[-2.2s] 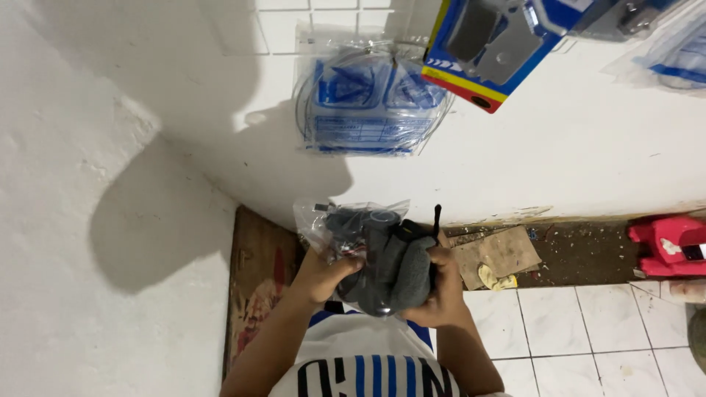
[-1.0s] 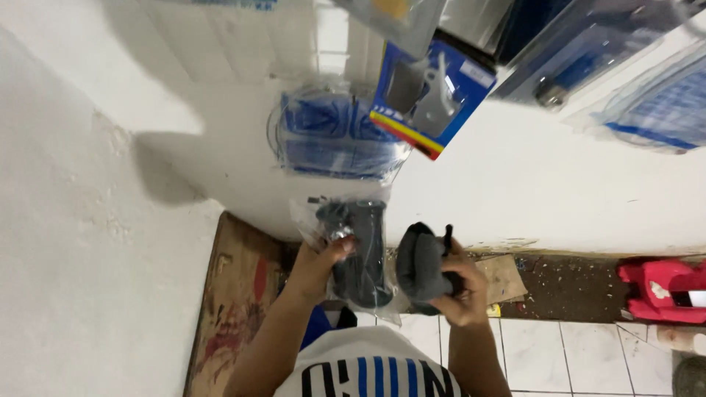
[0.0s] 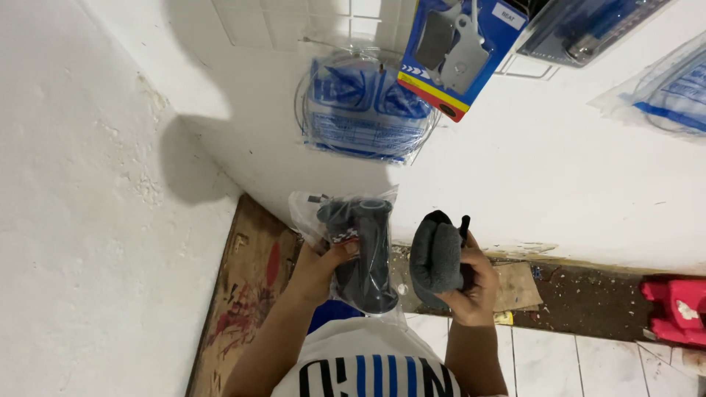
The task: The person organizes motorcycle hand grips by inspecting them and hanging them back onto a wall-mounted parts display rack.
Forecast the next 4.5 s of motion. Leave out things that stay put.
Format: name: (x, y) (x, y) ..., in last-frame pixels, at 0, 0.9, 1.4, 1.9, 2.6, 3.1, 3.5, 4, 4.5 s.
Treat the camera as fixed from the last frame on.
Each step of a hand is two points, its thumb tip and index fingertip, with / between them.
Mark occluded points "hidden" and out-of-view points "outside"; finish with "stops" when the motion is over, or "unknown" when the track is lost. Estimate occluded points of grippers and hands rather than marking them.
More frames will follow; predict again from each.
black hand grips in clear plastic bag: (359, 249) (369, 230) (369, 226) (355, 222) (351, 243) (341, 235) (343, 239) (351, 237) (361, 238)
folded dark gray cloth: (437, 258) (437, 240) (424, 219) (387, 263) (399, 231) (375, 266) (378, 281) (398, 244) (412, 221)
left hand: (359, 249)/(353, 223) (360, 225)/(366, 204) (369, 225)/(377, 210) (346, 220)/(352, 211) (345, 242)/(343, 219) (331, 225)/(342, 215) (338, 234)/(344, 216) (361, 243)/(357, 237) (369, 256)/(362, 237)
right hand: (430, 284)/(445, 265) (432, 270)/(442, 242) (413, 249)/(431, 226) (393, 290)/(396, 263) (397, 259)/(410, 241) (380, 296)/(381, 268) (368, 296)/(379, 279) (390, 269)/(400, 248) (401, 246)/(416, 227)

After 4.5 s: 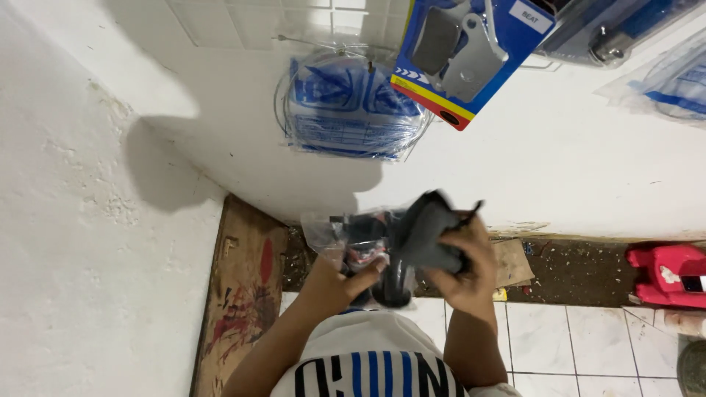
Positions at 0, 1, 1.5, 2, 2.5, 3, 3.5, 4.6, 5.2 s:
black hand grips in clear plastic bag: (372, 251) (378, 250) (371, 250) (358, 240) (368, 238) (375, 256) (374, 258) (354, 242) (350, 248)
folded dark gray cloth: (426, 234) (436, 258) (435, 241) (414, 272) (416, 268) (429, 270) (438, 252) (406, 294) (414, 249)
left hand: (382, 271)/(372, 250) (382, 262)/(377, 244) (374, 260)/(369, 236) (359, 249)/(355, 227) (364, 248)/(371, 231) (381, 266)/(383, 257) (373, 268)/(377, 246) (360, 256)/(356, 224) (359, 257)/(350, 240)
right hand: (417, 261)/(431, 240) (431, 289)/(441, 263) (427, 273)/(440, 251) (409, 302)/(415, 271) (407, 292)/(418, 265) (427, 303)/(440, 274) (432, 287)/(448, 256) (398, 319)/(409, 289) (406, 277)/(417, 246)

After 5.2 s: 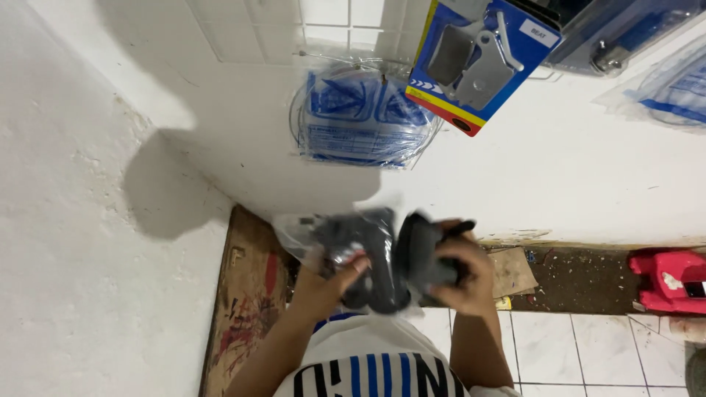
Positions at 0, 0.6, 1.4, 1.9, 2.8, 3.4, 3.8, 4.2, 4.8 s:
folded dark gray cloth: (424, 256) (413, 268) (453, 239) (464, 240) (467, 238) (464, 239) (469, 240) stops
left hand: (369, 264)/(359, 247) (376, 272)/(375, 257) (370, 266)/(367, 246) (340, 253)/(353, 240) (349, 254)/(363, 245) (347, 260)/(363, 251) (354, 259)/(362, 253) (355, 256)/(362, 257) (358, 255)/(365, 247)
right hand: (416, 284)/(426, 253) (422, 296)/(428, 269) (442, 254)/(461, 238) (452, 257)/(477, 237) (456, 256)/(477, 231) (454, 257)/(475, 232) (459, 258)/(481, 234) stops

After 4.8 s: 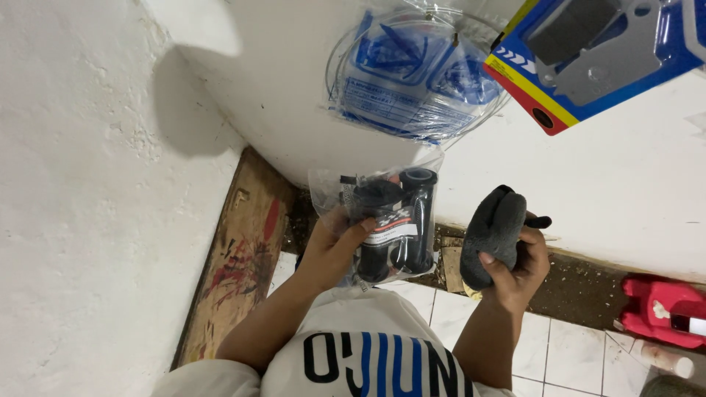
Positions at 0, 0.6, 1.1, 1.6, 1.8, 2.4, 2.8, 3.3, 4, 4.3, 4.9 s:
black hand grips in clear plastic bag: (389, 224) (393, 228) (408, 244) (399, 244) (384, 232) (386, 237) (391, 233) (375, 214) (351, 208) (374, 227) (366, 214)
folded dark gray cloth: (493, 237) (492, 236) (492, 234) (489, 236) (489, 235) (465, 230) (436, 253) (389, 249) (379, 261) (408, 217) (382, 250)
left hand: (375, 226)/(384, 220) (390, 257)/(390, 246) (397, 252)/(402, 241) (391, 262)/(382, 238) (373, 250)/(376, 243) (372, 220)/(378, 214) (375, 219)/(345, 171) (346, 221)/(376, 202) (324, 185)/(341, 186) (372, 207)/(388, 185) (355, 193)/(374, 198)
right hand: (476, 252)/(508, 232) (478, 249)/(507, 231) (475, 250)/(504, 230) (473, 249)/(501, 229) (477, 251)/(504, 231) (463, 239)/(480, 218) (421, 273)/(441, 234) (379, 265)/(396, 240) (374, 283)/(385, 259) (397, 238)/(418, 220) (379, 277)/(383, 250)

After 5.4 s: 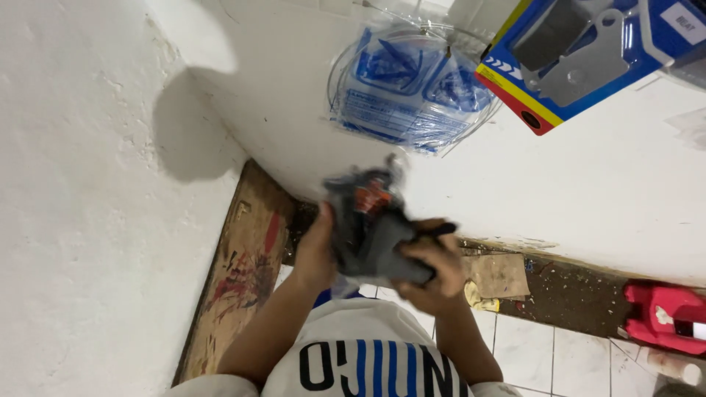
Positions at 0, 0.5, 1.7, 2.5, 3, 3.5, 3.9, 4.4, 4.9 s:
black hand grips in clear plastic bag: (362, 216) (354, 213) (364, 235) (369, 255) (373, 250) (357, 234) stops
folded dark gray cloth: (395, 247) (400, 245) (473, 248) (411, 237) (397, 281) (392, 321) (397, 268) (399, 288) (398, 319)
left hand: (327, 207)/(351, 194) (309, 196)/(348, 191) (343, 218)/(349, 204) (380, 218)/(385, 225) (375, 207)/(391, 208) (332, 195)/(361, 204) (344, 201)/(369, 205) (339, 198)/(370, 203) (346, 196)/(368, 205)
right hand: (388, 281)/(398, 248) (393, 270)/(406, 247) (458, 266)/(477, 247) (400, 254)/(415, 241) (399, 308)/(397, 280) (399, 347)/(399, 318) (405, 297)/(406, 270) (401, 309)/(408, 289) (404, 346)/(398, 315)

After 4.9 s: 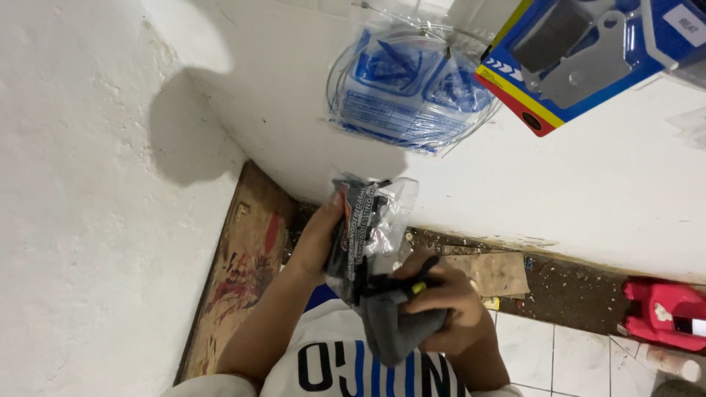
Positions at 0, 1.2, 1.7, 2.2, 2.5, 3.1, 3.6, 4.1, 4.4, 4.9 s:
black hand grips in clear plastic bag: (361, 235) (349, 239) (360, 244) (376, 259) (341, 246) (352, 248) (385, 232) (387, 217) (382, 227) (383, 229)
folded dark gray cloth: (397, 320) (386, 304) (398, 248) (419, 250) (389, 294) (402, 288) (520, 233) (426, 269) (454, 214) (453, 219)
left hand: (344, 196)/(366, 205) (334, 203)/(358, 211) (355, 211)/(374, 218) (358, 217)/(393, 231) (332, 201)/(347, 202) (355, 232)/(367, 240) (373, 248)/(367, 214) (373, 233)/(383, 215) (382, 251)/(387, 248) (379, 257)/(395, 239)
right hand: (403, 346)/(397, 316) (384, 339)/(381, 300) (385, 284)/(403, 248) (400, 272)/(419, 254) (380, 310)/(391, 294) (398, 313)/(405, 281) (511, 247)/(545, 218) (423, 307)/(434, 271) (446, 236)/(467, 213) (447, 237)/(460, 225)

